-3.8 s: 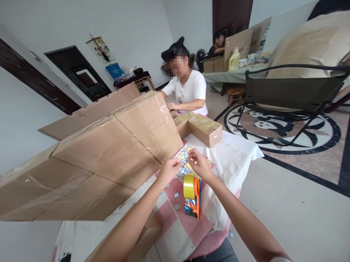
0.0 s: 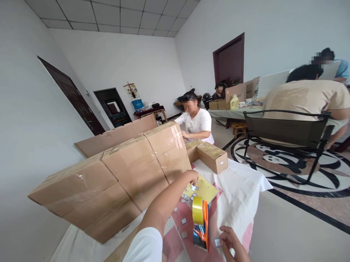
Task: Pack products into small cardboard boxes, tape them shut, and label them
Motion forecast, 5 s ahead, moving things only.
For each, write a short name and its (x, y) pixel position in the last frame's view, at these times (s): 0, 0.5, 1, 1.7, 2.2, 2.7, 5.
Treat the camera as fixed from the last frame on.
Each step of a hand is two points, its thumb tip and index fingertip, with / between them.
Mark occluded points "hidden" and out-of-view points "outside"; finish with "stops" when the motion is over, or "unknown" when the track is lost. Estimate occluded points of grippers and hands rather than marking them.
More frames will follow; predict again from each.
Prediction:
small cardboard box: (121, 249) (121, 249) (121, 249) outside outside (127, 260) (210, 233)
small white label: (218, 242) (216, 247) (214, 251) (167, 227) (165, 225) (160, 228) hidden
left hand: (201, 185)/(198, 182) (205, 188)/(204, 183) (205, 186)/(202, 182) outside/(111, 259) outside (111, 257)/(110, 247) unknown

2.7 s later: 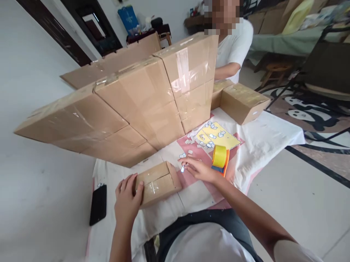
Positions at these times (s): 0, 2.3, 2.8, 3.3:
small cardboard box: (155, 184) (247, 184) (275, 130) (271, 130)
right hand: (185, 167)/(178, 162) (271, 193)/(274, 175) (278, 142)/(312, 131) unknown

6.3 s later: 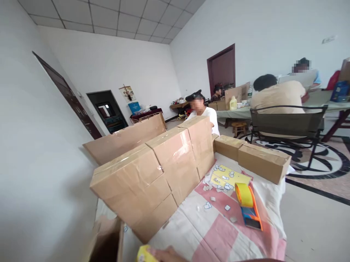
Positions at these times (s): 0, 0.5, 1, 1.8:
yellow snack box: (147, 255) (230, 194) (219, 188) (202, 229)
right hand: outside (247, 198)/(230, 184) (233, 188)/(229, 170) (214, 212)/(204, 221)

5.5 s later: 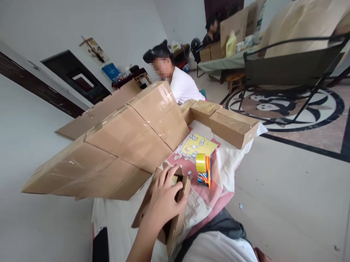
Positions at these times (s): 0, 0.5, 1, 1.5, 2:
small cardboard box: (165, 205) (170, 204) (159, 221) (158, 229) (161, 229)
left hand: (181, 194)/(181, 194) (176, 192)/(178, 193) (168, 224)/(172, 213) (158, 240)/(149, 223) (149, 230)/(139, 222)

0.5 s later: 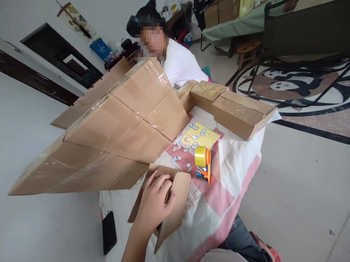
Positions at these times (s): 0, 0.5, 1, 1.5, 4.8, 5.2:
small cardboard box: (163, 204) (147, 225) (146, 236) (147, 240) (157, 210) (152, 222)
left hand: (170, 190)/(172, 191) (161, 222)/(166, 210) (152, 234)/(144, 218) (144, 224)/(135, 215) (164, 215)/(156, 203) (159, 224)/(150, 209)

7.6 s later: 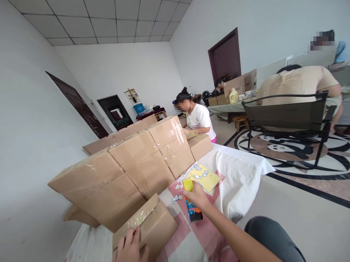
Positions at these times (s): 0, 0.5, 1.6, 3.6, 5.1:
small cardboard box: (147, 229) (146, 230) (141, 235) (141, 235) (132, 245)
orange tape dispenser with yellow roll: (191, 200) (189, 195) (186, 201) (199, 189) (149, 250)
strip of clear tape: hidden hidden hidden (147, 242) (118, 226)
right hand: (185, 193)/(186, 188) (186, 186)/(186, 183) (186, 182)/(183, 193) (193, 171)/(199, 181) (105, 230)/(114, 226)

